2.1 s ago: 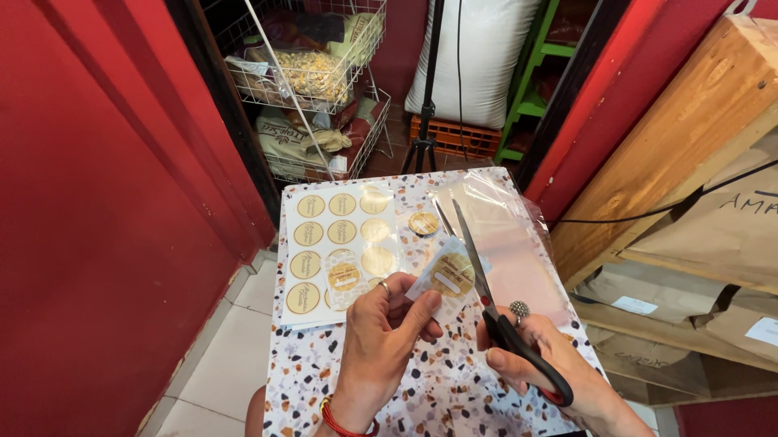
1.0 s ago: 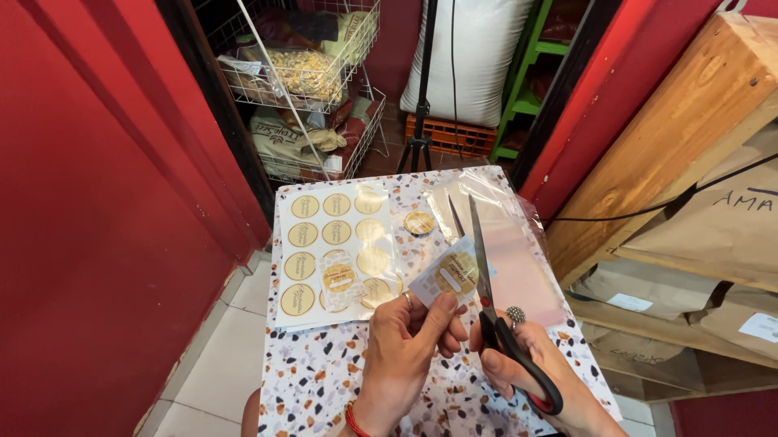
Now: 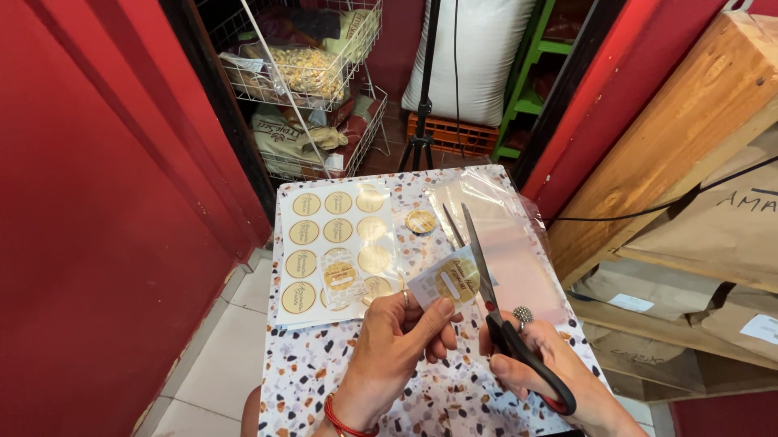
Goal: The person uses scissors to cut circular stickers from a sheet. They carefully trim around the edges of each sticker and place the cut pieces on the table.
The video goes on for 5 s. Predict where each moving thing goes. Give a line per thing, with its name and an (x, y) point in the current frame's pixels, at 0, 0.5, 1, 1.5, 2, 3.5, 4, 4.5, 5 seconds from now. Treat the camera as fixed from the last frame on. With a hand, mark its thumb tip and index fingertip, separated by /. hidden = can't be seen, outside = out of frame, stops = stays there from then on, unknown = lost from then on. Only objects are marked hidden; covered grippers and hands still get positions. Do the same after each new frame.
left hand: (447, 303)/(457, 319) (446, 306)/(456, 321) (447, 307)/(452, 330) (448, 310)/(456, 327) (448, 308)/(454, 323) (456, 297)/(477, 314) (454, 293)/(469, 312) (456, 298)/(467, 317) (454, 298)/(462, 325)
right hand: (492, 366)/(484, 359) (494, 366)/(487, 358) (499, 369)/(492, 362) (505, 370)/(493, 359) (514, 367)/(490, 357) (499, 362)/(484, 353) (493, 362)/(483, 356) (498, 362)/(486, 355) (504, 366)/(491, 361)

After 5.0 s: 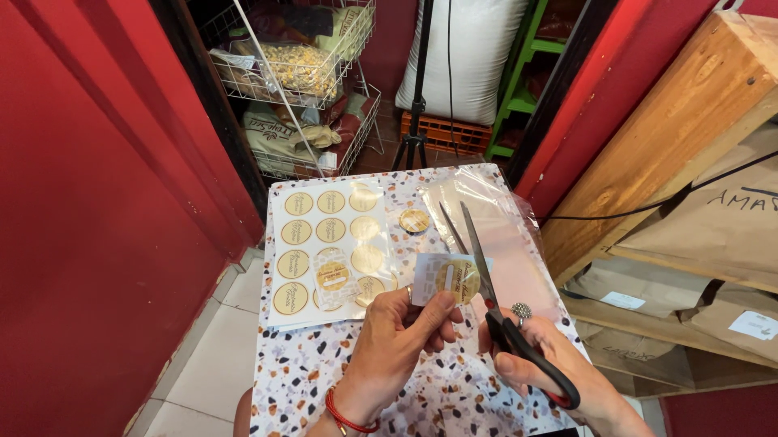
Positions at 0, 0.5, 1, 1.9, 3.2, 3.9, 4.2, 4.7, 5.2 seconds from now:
left hand: (450, 296)/(458, 323) (449, 298)/(456, 325) (449, 301)/(455, 327) (449, 291)/(465, 311) (449, 290)/(458, 307) (449, 286)/(461, 308) (456, 280)/(472, 296) (454, 285)/(465, 300) (452, 289)/(464, 305)
right hand: (498, 363)/(486, 359) (503, 367)/(490, 356) (506, 367)/(494, 355) (510, 356)/(495, 353) (501, 363)/(486, 354) (503, 357)/(490, 355) (488, 356)/(473, 344) (482, 358)/(471, 349) (487, 361)/(477, 354)

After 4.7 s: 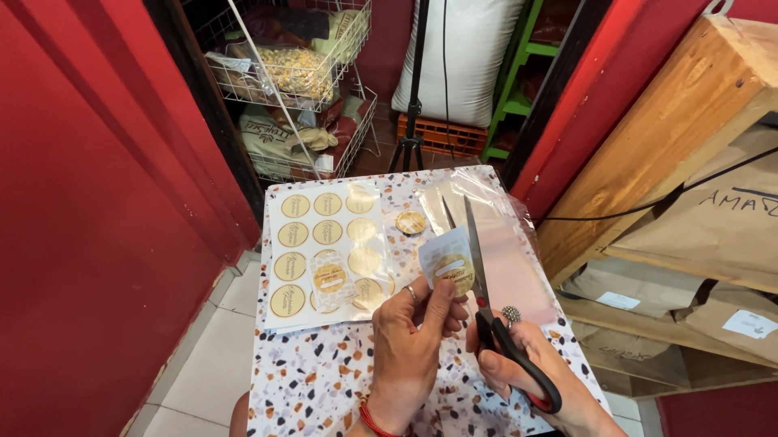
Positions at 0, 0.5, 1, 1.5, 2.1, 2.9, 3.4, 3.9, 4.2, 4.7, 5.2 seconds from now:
black-handled scissors: (483, 305) (486, 308) (490, 310) (492, 311) (497, 310) (489, 307) (488, 311) (492, 314) stops
round gold sticker on backing paper: (451, 272) (454, 276) (458, 280) (457, 283) (461, 284) (459, 276) (456, 279) (456, 285) (456, 285) stops
left hand: (452, 285)/(463, 301) (451, 290)/(462, 305) (454, 291)/(463, 313) (452, 293)/(461, 313) (455, 295)/(465, 308) (465, 291)/(471, 306) (460, 293)/(467, 311) (460, 297)/(465, 316) (461, 299)/(465, 316) (457, 303)/(464, 316) (457, 305)/(465, 321)
right hand: (480, 359)/(469, 350) (485, 361)/(475, 355) (490, 364)/(483, 359) (496, 367)/(487, 363) (504, 369)/(493, 360) (487, 364)/(476, 355) (489, 367)/(481, 358) (496, 372)/(484, 363) (497, 372)/(484, 362) (499, 374)/(487, 366) (502, 375)/(490, 364)

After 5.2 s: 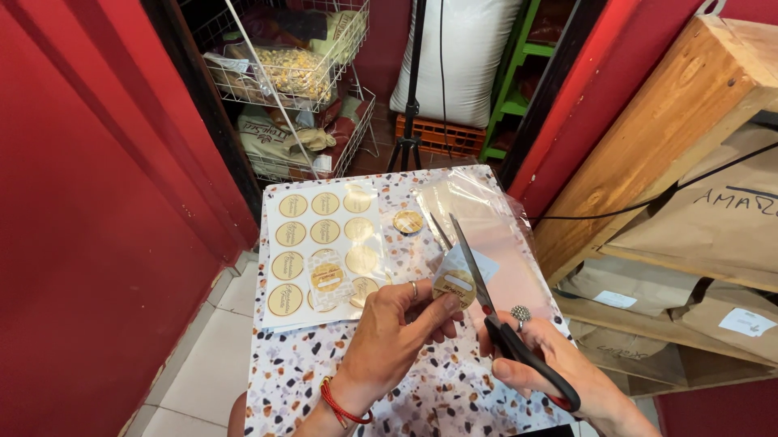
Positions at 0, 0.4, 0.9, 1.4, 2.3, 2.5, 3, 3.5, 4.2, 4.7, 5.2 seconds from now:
round gold sticker on backing paper: (455, 288) (455, 289) (464, 270) (462, 273) (461, 279) (461, 280) (462, 283) (459, 271) (457, 274) stops
left hand: (452, 302)/(460, 318) (453, 303)/(462, 315) (461, 286)/(478, 297) (465, 285)/(474, 305) (463, 289)/(470, 311) (463, 292)/(469, 312) (461, 295)/(470, 311) (461, 282)/(471, 297) (459, 286)/(467, 300) stops
right hand: (498, 371)/(486, 361) (501, 371)/(489, 359) (491, 358)/(481, 352) (487, 360)/(474, 352) (494, 365)/(481, 352) (494, 365)/(485, 357) (499, 367)/(489, 361) (483, 357)/(469, 348) (483, 359)/(468, 348) (482, 359)/(470, 352) (485, 361)/(475, 352)

